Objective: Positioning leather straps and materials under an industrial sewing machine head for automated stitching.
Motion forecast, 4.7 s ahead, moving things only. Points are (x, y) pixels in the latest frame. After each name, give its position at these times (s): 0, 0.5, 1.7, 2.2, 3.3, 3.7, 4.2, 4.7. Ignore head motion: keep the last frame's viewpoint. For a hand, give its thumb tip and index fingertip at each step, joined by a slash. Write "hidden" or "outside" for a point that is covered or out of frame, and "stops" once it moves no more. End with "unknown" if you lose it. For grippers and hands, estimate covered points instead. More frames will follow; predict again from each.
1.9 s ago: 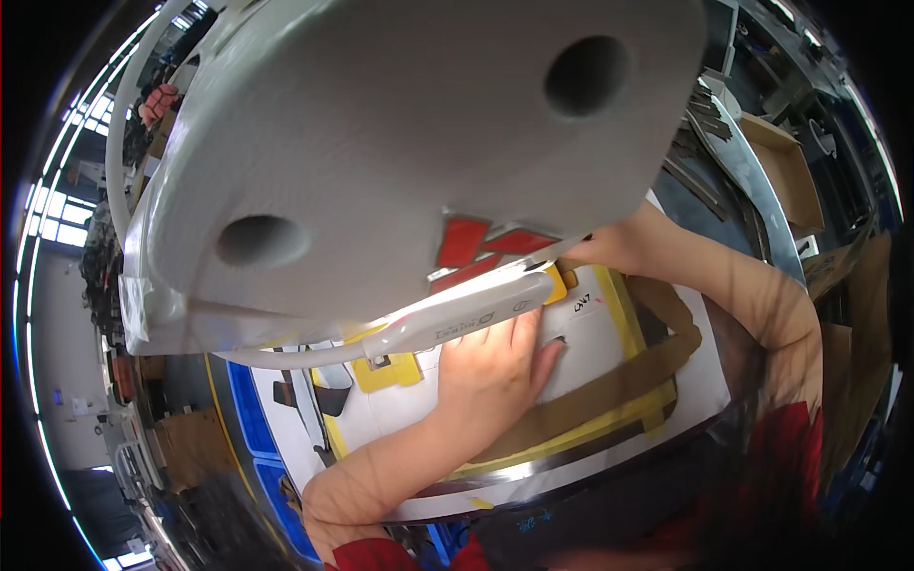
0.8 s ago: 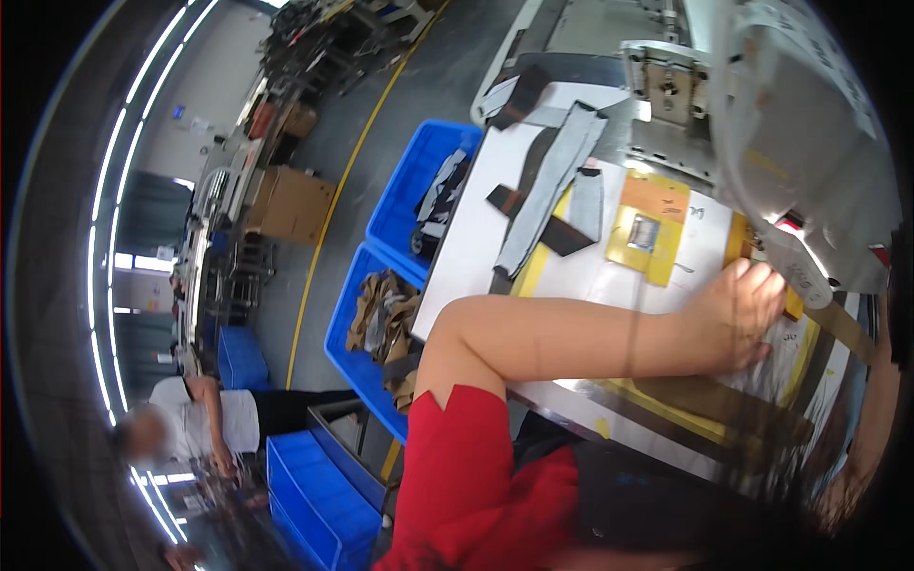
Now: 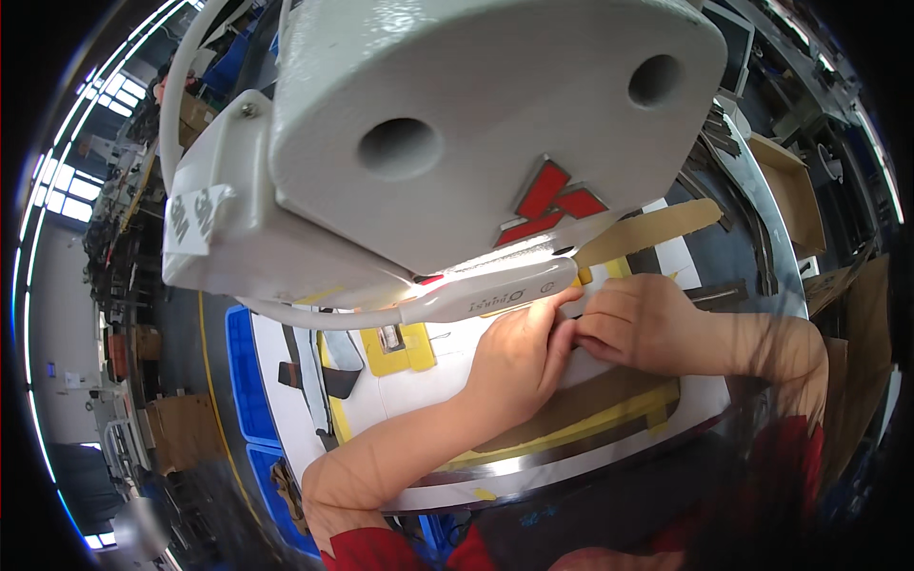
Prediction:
tan leather strap: (646, 230) (649, 230) (691, 223) (691, 221) (662, 222) (661, 222) (663, 218) (667, 216)
dark strip with silver stripe: (700, 295) (699, 284) (616, 259) (616, 266) (692, 244) (695, 250) (683, 242) (680, 241)
left hand: (566, 330)/(570, 302) (542, 323)/(562, 288) (542, 321)/(538, 289) (533, 320)/(530, 293) (339, 277)/(320, 260) (295, 267)/(275, 264) (486, 304)/(480, 290) (491, 285)/(480, 270)
right hand: (590, 340)/(598, 331) (599, 345)/(594, 331) (589, 264)/(589, 254) (594, 272)/(587, 258) (586, 293)/(577, 266) (583, 295)/(580, 273) (576, 302)/(565, 268) (572, 302)/(553, 270)

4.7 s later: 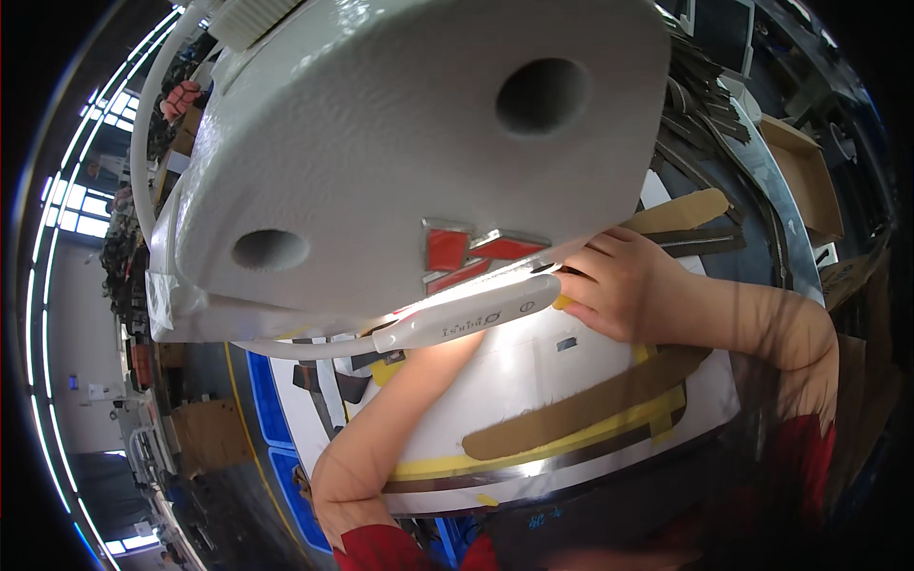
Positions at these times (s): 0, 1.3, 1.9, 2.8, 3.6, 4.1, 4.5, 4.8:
tan leather strap: (671, 216) (689, 214) (690, 212) (710, 208) (625, 327) (662, 353) (705, 396) (615, 318)
dark strip with silver stripe: (685, 243) (692, 242) (688, 238) (693, 235) (592, 324) (661, 337) (733, 350) (640, 281)
black and pale grey fabric strap: hidden hidden hidden hidden (404, 382) (786, 399) (813, 75) (756, 206)
left hand: (494, 292)/(484, 276) (534, 332)/(524, 292) (530, 334)/(519, 295) (518, 323)/(511, 302) (553, 371)/(548, 354) (605, 494)/(640, 494) (647, 427)/(646, 384) (549, 352)/(541, 344)
right hand: (574, 309)/(551, 278) (576, 310)/(558, 280) (577, 310)/(559, 273) (577, 299)/(566, 273) (606, 375)/(595, 334) (752, 506)/(722, 456) (831, 268)/(781, 237) (748, 225)/(752, 245)

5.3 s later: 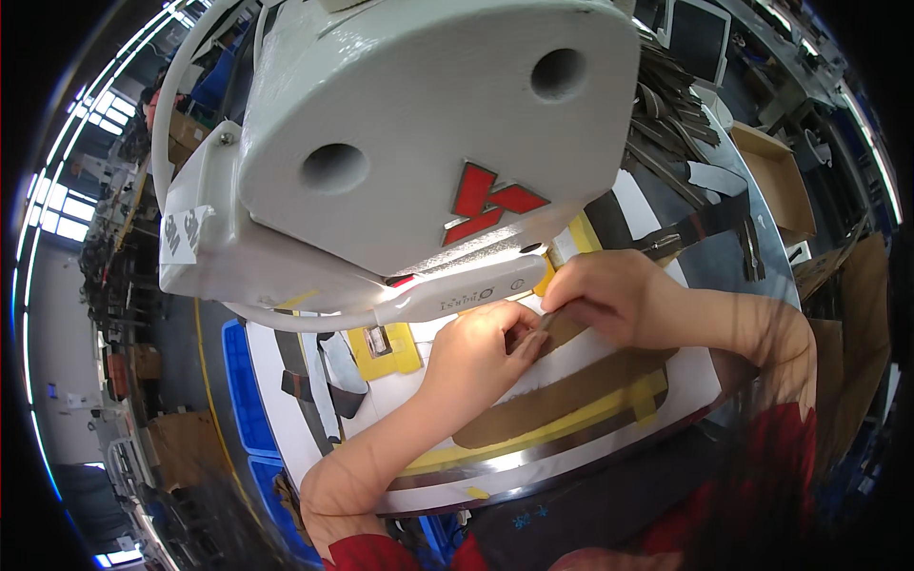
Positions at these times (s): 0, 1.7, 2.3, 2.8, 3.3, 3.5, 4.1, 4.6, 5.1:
tan leather strap: (567, 328) (577, 253) (572, 257) (579, 255) (589, 245) (568, 255) (569, 261) (558, 275) (561, 261)
dark strip with silver stripe: (650, 244) hidden hidden hidden hidden hidden (558, 256) (652, 207) (662, 204)
black and pale grey fabric strap: (721, 211) (705, 173) (707, 172) stops
left hand: (541, 338)/(530, 327) (548, 346)/(536, 279) (546, 335)/(527, 275) stops
right hand: (568, 316)/(556, 305) (570, 237)/(563, 212) (577, 244)/(579, 223) (580, 244)/(580, 224) (585, 208)/(583, 193) (574, 232)/(562, 223) (570, 242)/(568, 224) (549, 253)/(553, 233) (557, 247)/(558, 228)

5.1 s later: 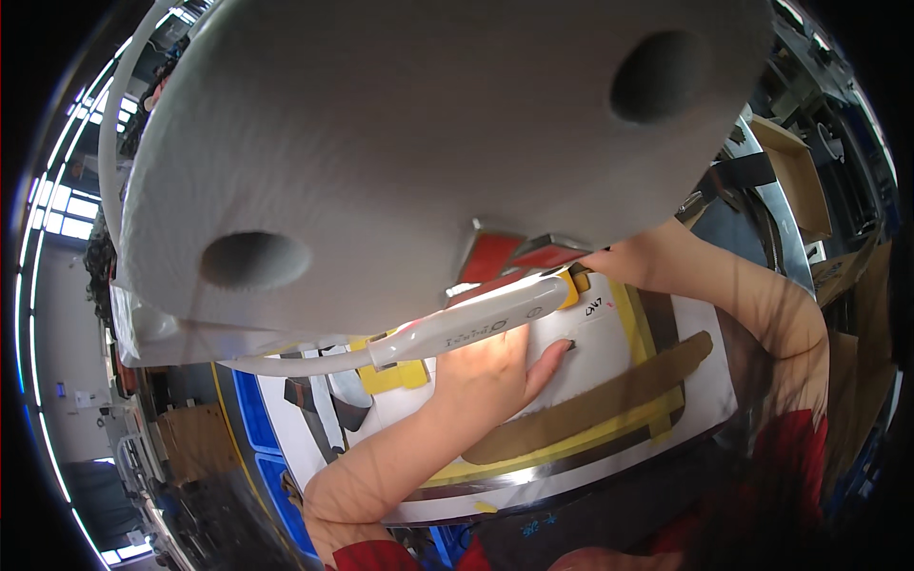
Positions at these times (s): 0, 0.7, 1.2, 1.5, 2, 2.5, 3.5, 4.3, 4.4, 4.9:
tan leather strap: (578, 268) hidden hidden hidden hidden (541, 337) (565, 336) (558, 352) stops
dark strip with silver stripe: (688, 210) (688, 205) (688, 201) (665, 234) (618, 293) (564, 351) (569, 359) stops
black and pale grey fabric strap: (743, 171) (747, 171) (751, 170) (746, 165) (695, 361) (405, 420) (469, 379) (487, 400) (487, 400) (496, 405)
left hand: (557, 344)/(534, 282) (558, 343)/(532, 289) (627, 376)/(643, 334) (696, 286)/(710, 258) (602, 415)/(621, 405) (359, 478)/(346, 463) (491, 295)/(484, 267) (518, 326)/(525, 286) (518, 329)/(521, 290) (530, 337)/(526, 289)
right hand: (573, 252)/(575, 232) (585, 311)/(570, 271) (581, 299)/(561, 269) (578, 282)/(553, 264) (579, 274)/(563, 263) (582, 278)/(570, 263) (577, 296)/(559, 269) (567, 328)/(545, 279) (572, 328)/(550, 277) (568, 323)/(542, 277)

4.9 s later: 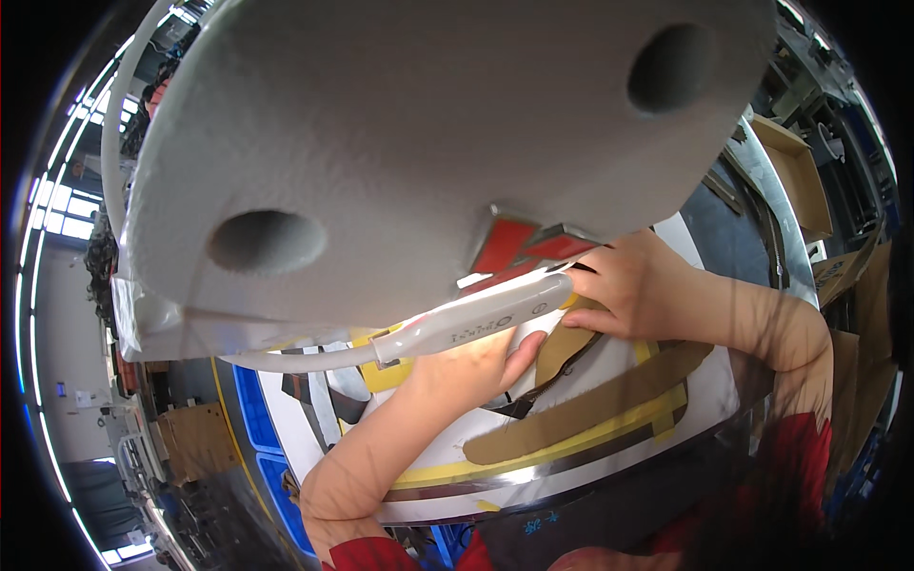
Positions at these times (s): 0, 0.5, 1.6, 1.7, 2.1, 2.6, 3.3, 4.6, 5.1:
tan leather strap: (561, 350) (566, 342) (553, 324) (561, 311) (574, 321) (339, 551) hidden hidden hidden
dark strip with silver stripe: (577, 358) (584, 351) (573, 326) (584, 313) (602, 325) hidden hidden hidden hidden
black and pale grey fabric strap: (500, 403) (500, 402) (482, 366) (485, 369) (505, 335) hidden hidden hidden hidden
tan leather strap: (594, 407) (594, 407) (594, 407) (594, 407) (594, 407) (566, 415) (573, 409) (615, 300) (618, 272)
left hand: (534, 335)/(531, 286) (536, 341)/(526, 293) (487, 295)/(475, 278) (481, 295)/(469, 282) (491, 377)/(464, 379) (305, 538)/(285, 524) (553, 394)/(554, 382) (561, 344)/(564, 305) (559, 350)/(552, 290)
right hand: (572, 320)/(546, 274) (576, 317)/(557, 276) (596, 313)/(585, 286) (620, 362)/(612, 349) (621, 412)/(618, 405) (633, 401)/(627, 398) (618, 404)/(618, 401) (591, 301)/(600, 290) (564, 247)/(571, 236)

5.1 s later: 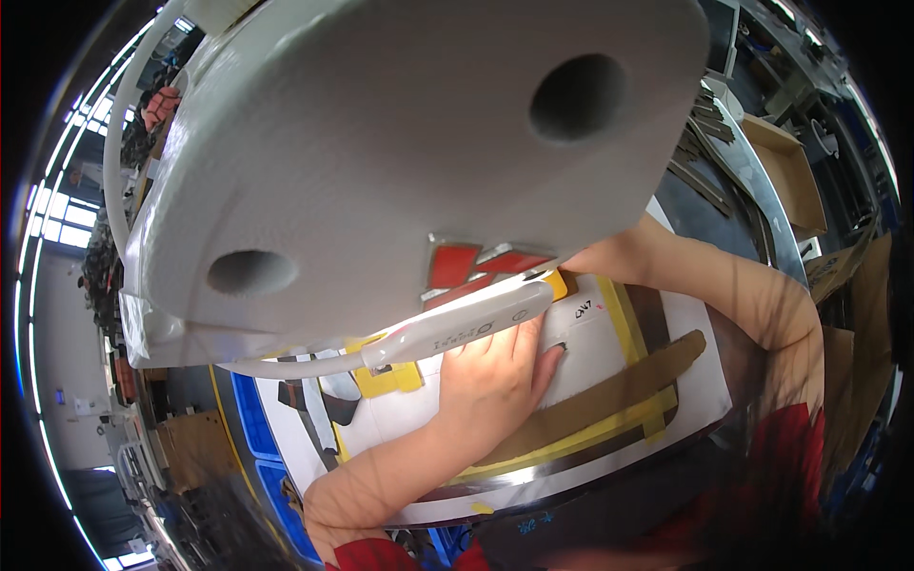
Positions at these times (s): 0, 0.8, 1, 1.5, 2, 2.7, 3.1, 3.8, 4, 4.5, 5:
tan leather strap: (603, 277) (604, 237) (609, 238) (627, 229) (625, 235) (635, 232) (684, 209) (685, 217) (686, 217) (660, 221) (647, 223)
dark strip with silver stripe: hidden hidden hidden (639, 111) (681, 299) (636, 323) (596, 267) (599, 269) (602, 268) hidden hidden
left hand: (549, 355)/(540, 297) (543, 344)/(524, 290) (546, 345)/(529, 289) (557, 348)/(545, 310) (574, 363)/(570, 327) (534, 342)/(554, 305) (532, 332)/(525, 292) (527, 341)/(523, 301) (526, 343)/(522, 301) (526, 337)/(523, 299) (309, 307)/(298, 303)
right hand: (551, 254)/(558, 243) (552, 171)/(549, 154) (543, 177)/(536, 162) (645, 90)/(638, 81) (673, 290)/(676, 282) (587, 350)/(585, 335) (572, 273)/(570, 260) (575, 269)/(576, 261) (578, 279)/(574, 264) (579, 312)/(561, 282) (575, 309)/(556, 280)

